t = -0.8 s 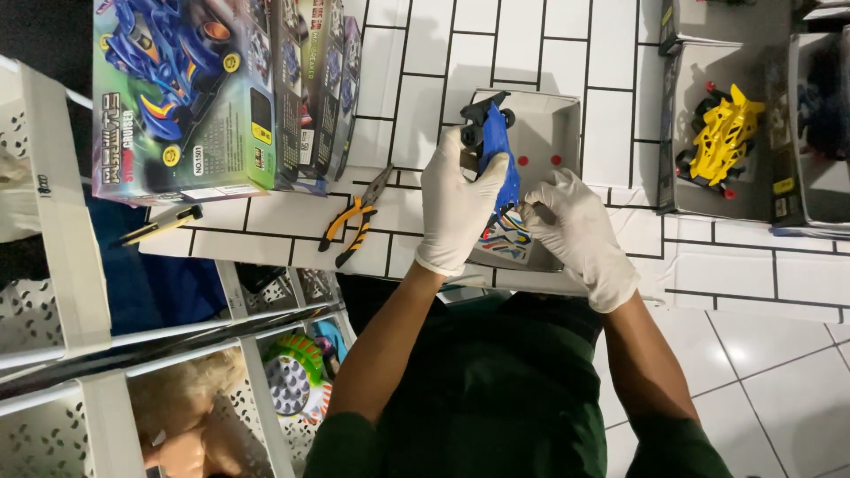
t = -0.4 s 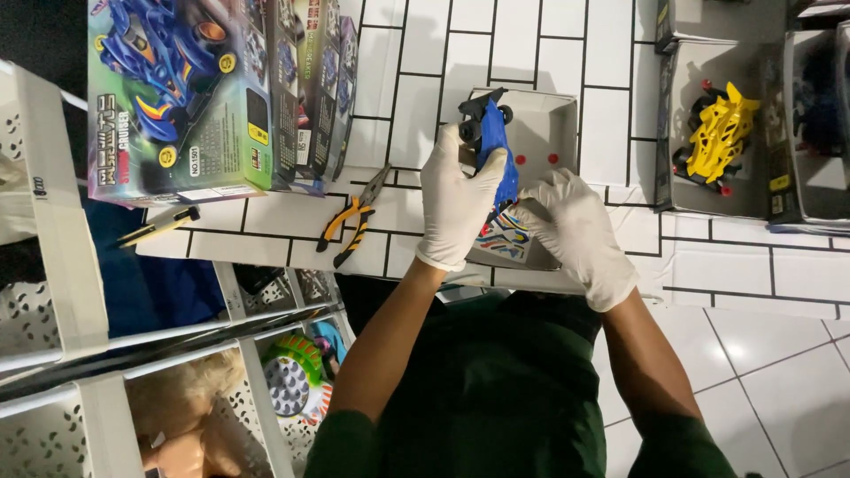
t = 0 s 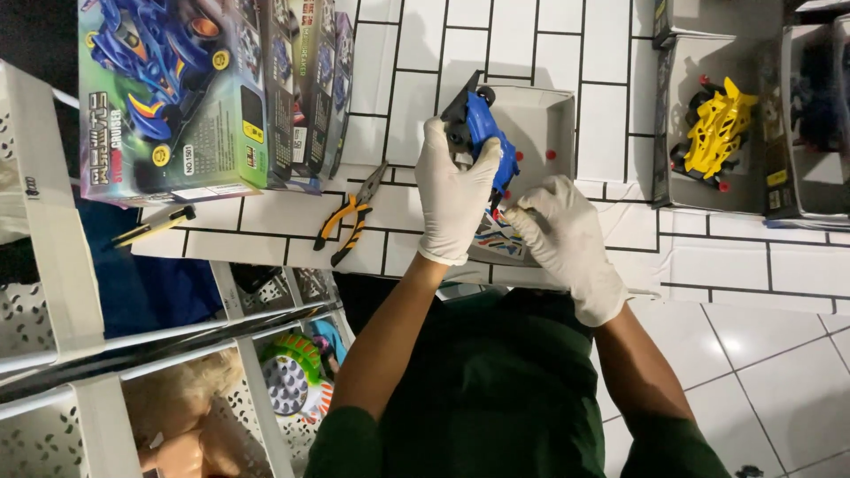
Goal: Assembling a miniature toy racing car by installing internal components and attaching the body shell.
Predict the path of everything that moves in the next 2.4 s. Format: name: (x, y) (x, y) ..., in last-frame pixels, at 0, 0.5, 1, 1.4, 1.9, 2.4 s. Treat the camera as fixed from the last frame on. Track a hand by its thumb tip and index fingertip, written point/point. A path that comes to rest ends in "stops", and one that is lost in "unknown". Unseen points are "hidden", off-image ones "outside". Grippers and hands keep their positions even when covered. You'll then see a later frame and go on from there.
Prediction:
blue toy racing car: (483, 141) (479, 143) (484, 148) (493, 158) (481, 157) (488, 171)
left hand: (492, 141)/(463, 125) (489, 145)/(459, 130) (484, 144)/(454, 126) (497, 152)/(465, 133) (482, 157)/(451, 138) (478, 162)/(463, 152)
right hand: (507, 213)/(520, 209) (495, 223)/(513, 213) (515, 195)/(527, 181) (530, 191)/(529, 193) (542, 206)/(544, 205) (484, 223)/(509, 151)

